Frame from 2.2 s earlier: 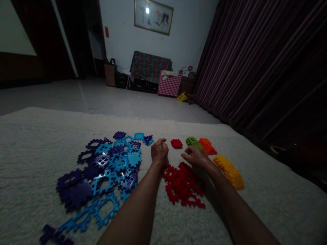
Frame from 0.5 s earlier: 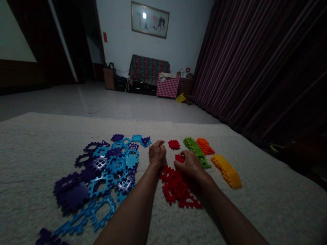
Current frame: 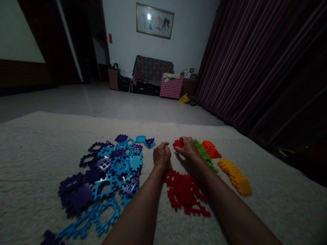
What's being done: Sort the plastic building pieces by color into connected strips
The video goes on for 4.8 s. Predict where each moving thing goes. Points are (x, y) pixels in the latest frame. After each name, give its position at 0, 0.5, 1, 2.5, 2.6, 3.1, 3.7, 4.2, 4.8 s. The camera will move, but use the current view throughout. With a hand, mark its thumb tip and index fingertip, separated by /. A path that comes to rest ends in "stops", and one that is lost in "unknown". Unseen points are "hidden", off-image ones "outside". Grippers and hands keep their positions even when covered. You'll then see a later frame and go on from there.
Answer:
red square tile with cutouts: hidden hidden hidden hidden hidden hidden (198, 199) (194, 165) (181, 144)
left hand: (165, 148)/(168, 144) (165, 149)/(168, 145) (169, 158)/(171, 153) (178, 175)/(179, 169) (178, 175)/(179, 169) (178, 161)/(177, 157) (167, 155)/(168, 154) stops
right hand: (176, 147)/(178, 139) (190, 164)/(187, 160) (189, 177)/(186, 174) (201, 175)/(193, 170) (201, 175)/(192, 171) (200, 173)/(192, 167) (191, 216)/(187, 192) (187, 172)/(189, 160) (176, 143)/(181, 143)

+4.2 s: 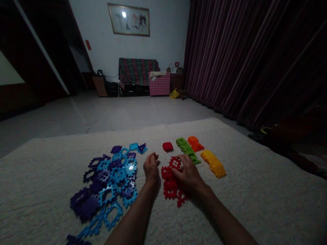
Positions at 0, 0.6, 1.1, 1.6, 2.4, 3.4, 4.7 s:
red square tile with cutouts: (175, 163) (168, 145) stops
right hand: (173, 168)/(174, 159) (165, 144)/(169, 143) stops

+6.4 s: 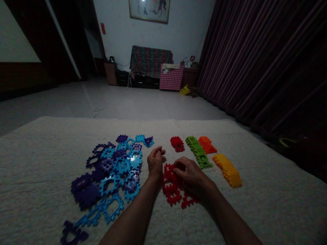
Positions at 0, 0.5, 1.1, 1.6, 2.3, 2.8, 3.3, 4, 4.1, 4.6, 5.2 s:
red triangular tile: hidden (181, 168) (182, 163) (181, 157) (177, 164) stops
red square frame tile: hidden hidden hidden hidden (175, 177) (175, 177) (177, 159) (183, 157) (180, 159) stops
right hand: (175, 168)/(174, 169) (176, 174)/(173, 171) (183, 158)/(182, 156) (184, 156)/(182, 155) (179, 170)/(177, 168) (177, 183)/(172, 174) (182, 158)/(178, 164) (188, 154)/(183, 153) (185, 154)/(180, 153) (183, 156)/(183, 151) (180, 162)/(181, 154)

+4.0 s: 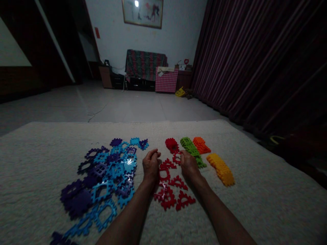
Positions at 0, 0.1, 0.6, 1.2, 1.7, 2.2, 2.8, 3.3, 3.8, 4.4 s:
red square frame tile: (177, 159) (175, 160) (175, 161) (175, 161) (177, 150) (176, 148) stops
red square frame tile: (163, 174) (163, 174) (163, 174) (163, 174) (163, 174) (163, 174) (163, 174) (161, 175) (173, 161) (177, 162)
left hand: (158, 153)/(157, 150) (158, 153)/(157, 150) (156, 152)/(155, 149) (157, 152)/(156, 149) (157, 151)/(156, 150) (157, 151)/(156, 150) (154, 152)/(154, 149) (151, 152)/(151, 148) (161, 157)/(164, 151) (163, 163)/(169, 159)
right hand: (182, 155)/(177, 154) (180, 156)/(175, 154) (177, 158)/(178, 152) (174, 164)/(176, 155) (174, 154)/(176, 144) (174, 152)/(177, 142) (174, 163)/(169, 158) (168, 182)/(164, 182) (180, 157)/(176, 158) (175, 161)/(179, 154)

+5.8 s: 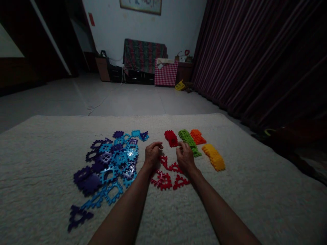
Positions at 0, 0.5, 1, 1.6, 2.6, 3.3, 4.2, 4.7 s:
left hand: (158, 148)/(162, 144) (160, 160)/(163, 155) (154, 185)/(159, 170) (157, 183)/(161, 170) (158, 184)/(162, 177) unknown
right hand: (178, 148)/(176, 143) (174, 175)/(171, 168) (168, 187)/(165, 175) (167, 188)/(166, 174) (165, 184)/(164, 179) (168, 179)/(166, 173) (169, 180)/(168, 170) (169, 183)/(163, 180)

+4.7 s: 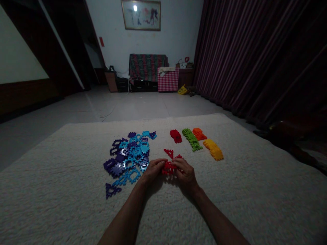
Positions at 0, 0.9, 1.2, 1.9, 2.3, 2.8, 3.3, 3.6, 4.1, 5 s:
stack of red lattice tiles: (169, 168) (166, 171) (166, 171) (171, 163) (171, 162) (174, 154) (179, 138) stops
left hand: (166, 162)/(168, 161) (165, 164)/(168, 160) (166, 162)/(168, 160) (169, 163)/(169, 155) (171, 167)/(172, 156) (169, 153)/(168, 148) (162, 148)/(162, 145) (162, 148)/(162, 145) (168, 156)/(171, 149) (167, 159)/(167, 151)
right hand: (176, 167)/(170, 165) (171, 171)/(165, 167) (172, 172)/(164, 167) (169, 170)/(173, 155) (172, 170)/(172, 156) (174, 157)/(175, 147) (176, 139)/(181, 134) (175, 138)/(181, 133) (181, 159)/(180, 156) (178, 160)/(181, 157)

